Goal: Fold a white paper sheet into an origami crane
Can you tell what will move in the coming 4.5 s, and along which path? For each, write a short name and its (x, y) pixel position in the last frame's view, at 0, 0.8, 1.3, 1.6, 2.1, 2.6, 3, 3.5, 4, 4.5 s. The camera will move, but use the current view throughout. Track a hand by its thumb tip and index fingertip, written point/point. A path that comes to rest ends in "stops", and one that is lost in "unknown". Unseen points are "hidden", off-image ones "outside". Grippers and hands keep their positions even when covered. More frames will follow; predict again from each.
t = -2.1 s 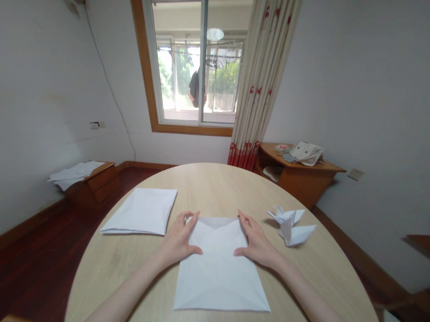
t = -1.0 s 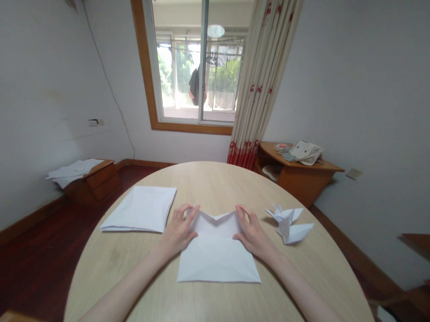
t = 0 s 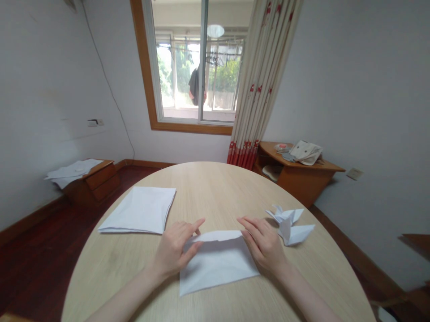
white origami paper sheet: (219, 259) (216, 252) (216, 252) (216, 252) (215, 251) (219, 251) (217, 250) (214, 247) (214, 235) (215, 225)
left hand: (200, 241)/(206, 221) (205, 251)/(211, 247) (209, 253)/(213, 245) (210, 252)/(216, 236) (208, 252)/(203, 230) (206, 254)/(207, 233) (205, 278)/(210, 237) (201, 264)/(208, 260) (184, 233)/(200, 223) (186, 221)/(188, 204)
right hand: (245, 230)/(235, 220) (226, 247)/(220, 241) (222, 253)/(214, 238) (221, 252)/(214, 234) (221, 252)/(223, 228) (227, 254)/(230, 228) (226, 256)/(222, 232) (221, 274)/(220, 234) (245, 258)/(223, 233) (244, 228)/(239, 220)

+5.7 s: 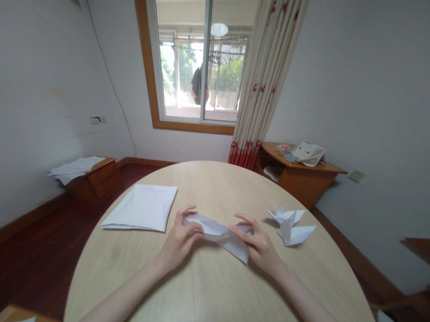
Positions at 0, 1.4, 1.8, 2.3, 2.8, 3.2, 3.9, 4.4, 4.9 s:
white origami paper sheet: (217, 233) (219, 238) (219, 243) (219, 245) (221, 244) (221, 236) (220, 241) (220, 246) (219, 243)
left hand: (200, 229)/(203, 233) (201, 232)/(207, 225) (206, 239)/(212, 231) (213, 252)/(217, 234) (209, 252)/(218, 230) (199, 239)/(215, 223) (206, 239)/(213, 221) (201, 237)/(210, 220) (210, 241)/(201, 213)
right hand: (244, 234)/(226, 229) (238, 244)/(229, 238) (234, 243)/(226, 234) (226, 246)/(221, 229) (240, 245)/(225, 227) (246, 238)/(229, 220) (233, 235)/(225, 234) (233, 243)/(219, 233) (232, 242)/(227, 228)

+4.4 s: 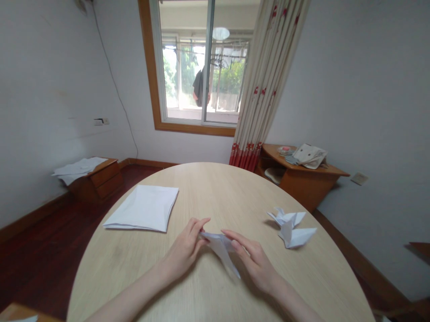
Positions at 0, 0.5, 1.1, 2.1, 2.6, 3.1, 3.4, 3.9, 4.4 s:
white origami paper sheet: (220, 247) (219, 243) (223, 236) (216, 275) (219, 256) (217, 253) stops
left hand: (202, 238)/(211, 221) (211, 242)/(201, 214) (209, 237)/(204, 230) (209, 238)/(206, 231) (211, 251)/(217, 242) (220, 282)/(220, 239) (220, 290)/(220, 237) (220, 276)/(220, 231) (220, 275)/(215, 228)
right hand: (233, 244)/(220, 234) (233, 243)/(228, 229) (229, 239)/(235, 221) (220, 248)/(218, 239) (226, 240)/(220, 239) (225, 249)/(215, 243) (223, 280)/(217, 241) (222, 272)/(217, 244) (235, 244)/(230, 246)

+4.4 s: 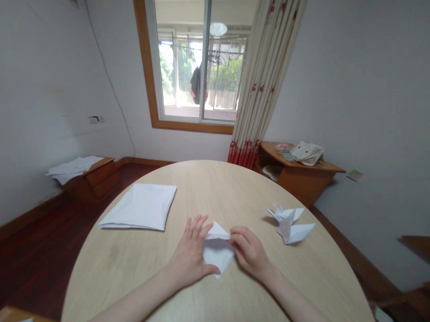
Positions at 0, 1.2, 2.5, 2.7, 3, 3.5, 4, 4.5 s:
white origami paper sheet: (218, 249) (217, 244) (217, 241) (217, 241) (217, 242) (218, 240) (218, 238) (221, 238)
left hand: (219, 273)/(214, 225) (221, 276)/(218, 237) (223, 267)/(212, 240) (223, 266)/(212, 241) (223, 266)/(212, 240) (220, 262)/(216, 241) (219, 264)/(217, 241) (212, 256)/(217, 248)
right hand: (234, 241)/(229, 244) (225, 243)/(217, 232) (229, 246)/(223, 246) (230, 246)/(224, 246) (230, 245)/(223, 246) (230, 243)/(222, 241) (235, 245)/(224, 242) (235, 246)/(233, 248)

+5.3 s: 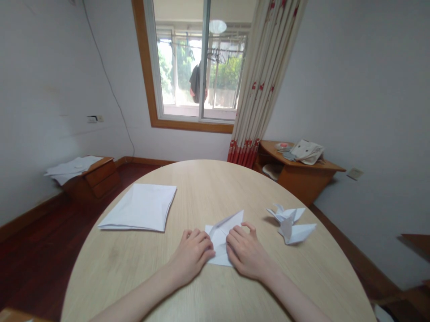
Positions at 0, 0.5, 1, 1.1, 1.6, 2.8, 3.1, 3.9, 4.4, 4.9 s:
white origami paper sheet: (220, 240) (219, 240) (218, 239) (219, 240) (221, 239) (213, 234) (212, 234) (213, 238) stops
left hand: (213, 250)/(212, 252) (213, 251)/(212, 249) (210, 249)/(214, 247) (209, 249)/(215, 247) (208, 251)/(222, 249) (202, 252)/(215, 242) (203, 253)/(211, 246) (208, 246)/(205, 250) (206, 246)/(213, 228) (207, 247)/(215, 236)
right hand: (229, 244)/(230, 249) (224, 245)/(227, 249) (225, 243)/(224, 244) (226, 242)/(224, 241) (229, 240)/(224, 236) (225, 248)/(213, 242) (227, 253)/(214, 245) (226, 248)/(220, 253) (227, 246)/(217, 235) (223, 248)/(212, 231)

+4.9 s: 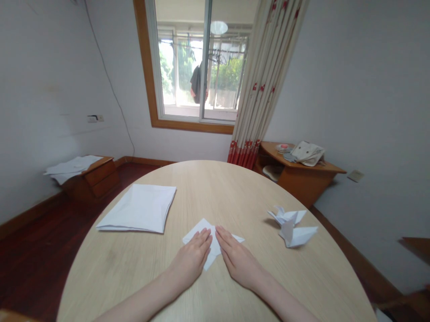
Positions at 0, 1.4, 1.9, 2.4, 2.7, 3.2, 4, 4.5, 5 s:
left hand: (206, 249)/(215, 238) (208, 255)/(214, 241) (210, 253)/(213, 256) (210, 248)/(210, 254) (211, 247)/(209, 252) (210, 248)/(210, 249) (205, 249)/(216, 250) (207, 256)/(219, 251) (216, 259)/(215, 247)
right hand: (223, 250)/(212, 233) (218, 256)/(211, 236) (218, 253)/(213, 246) (221, 248)/(220, 248) (222, 246)/(223, 250) (222, 246)/(222, 246) (226, 248)/(213, 235) (227, 250)/(211, 236) (224, 252)/(214, 244)

